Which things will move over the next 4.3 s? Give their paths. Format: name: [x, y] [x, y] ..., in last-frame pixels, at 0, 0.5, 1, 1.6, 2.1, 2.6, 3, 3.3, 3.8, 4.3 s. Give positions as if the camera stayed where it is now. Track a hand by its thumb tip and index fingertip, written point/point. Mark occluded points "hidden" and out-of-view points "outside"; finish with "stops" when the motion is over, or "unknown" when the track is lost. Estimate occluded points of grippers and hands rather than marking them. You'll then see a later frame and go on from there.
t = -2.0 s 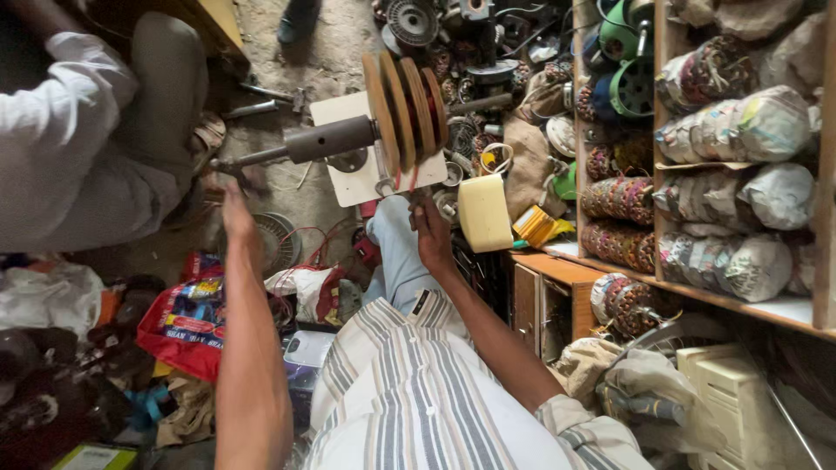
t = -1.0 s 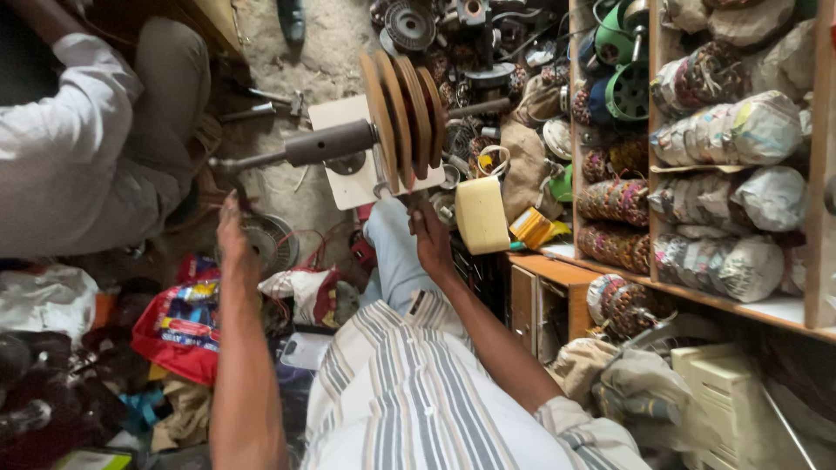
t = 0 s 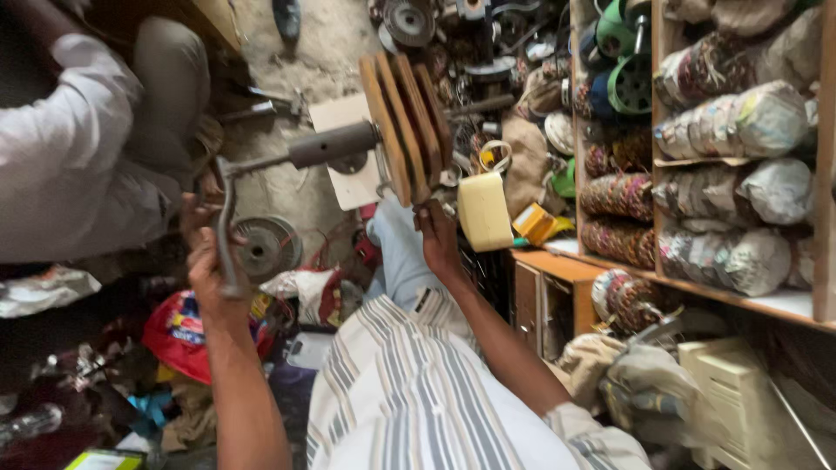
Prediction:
left hand: [201, 228]/[200, 206] [223, 146]/[238, 140] [169, 185]/[132, 145] [232, 191]/[233, 176] [163, 156]/[171, 131] [224, 210]/[236, 205] [155, 147]/[147, 116] [229, 179]/[243, 186] [156, 193]/[137, 161] [210, 145]/[228, 139]

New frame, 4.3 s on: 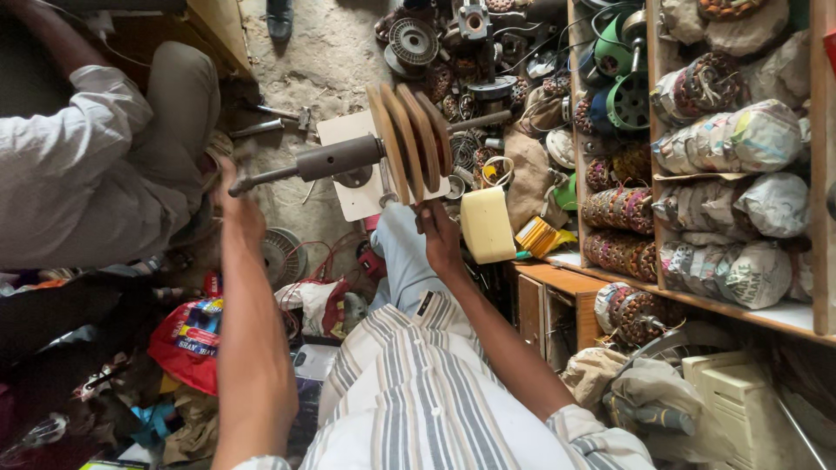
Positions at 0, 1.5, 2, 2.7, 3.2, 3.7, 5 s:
hand-cranked coil winder with wooden discs: [404, 141] [390, 129] [396, 142] [400, 142] [404, 137] [398, 133] [414, 134]
left hand: [222, 159]/[239, 154] [209, 268]/[209, 236] [186, 139]/[212, 119] [199, 221]/[173, 185] [230, 171]/[234, 166] [185, 218]/[193, 196] [289, 168]/[275, 147]
right hand: [426, 209]/[419, 212] [430, 245]/[425, 248] [424, 213]/[417, 216] [423, 226]/[419, 233] [432, 231]/[428, 234] [427, 211]/[422, 220] [449, 232]/[444, 205]

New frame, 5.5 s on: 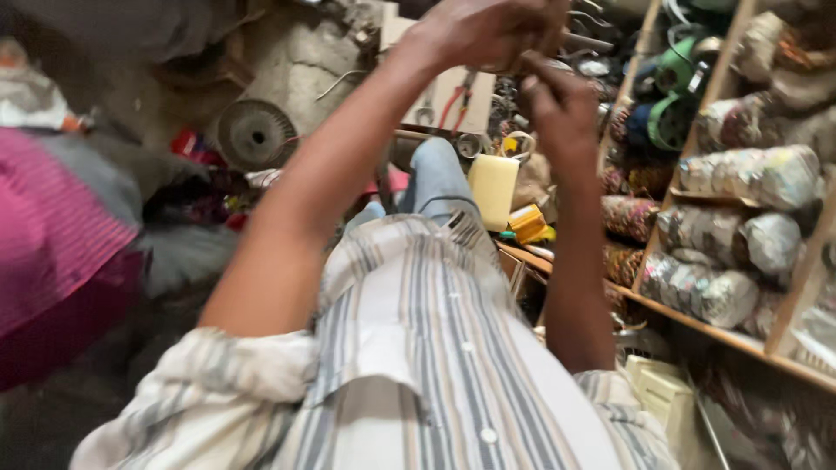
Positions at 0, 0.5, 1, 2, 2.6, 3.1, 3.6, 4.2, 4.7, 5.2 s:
hand-cranked coil winder with wooden discs: [516, 33] [524, 31] [532, 29] [556, 11] [505, 16] [517, 41] [538, 41] outside [517, 42] [540, 8]
right hand: [529, 84]/[524, 57] [532, 58]/[532, 34] [533, 82]/[538, 40] [499, 118]/[510, 80] [481, 107]/[479, 81] [503, 116]/[501, 94] [512, 136]/[517, 114] [506, 126]/[505, 126] [508, 114]/[505, 116] [511, 112]/[510, 114]

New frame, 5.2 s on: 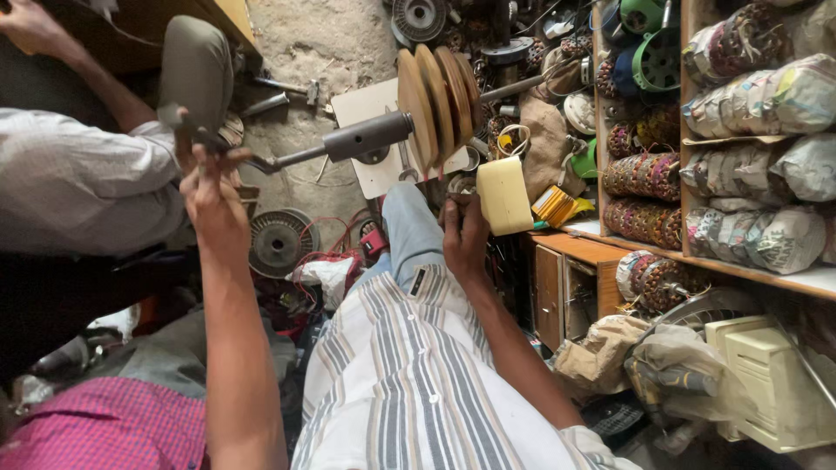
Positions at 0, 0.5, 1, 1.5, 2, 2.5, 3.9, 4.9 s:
left hand: [205, 156]/[192, 118] [275, 183]/[280, 183] [200, 131]/[187, 96] [273, 194]/[287, 184] [215, 125]/[202, 96] [263, 211]/[283, 200] [221, 99]/[235, 90] [232, 123]/[255, 117]

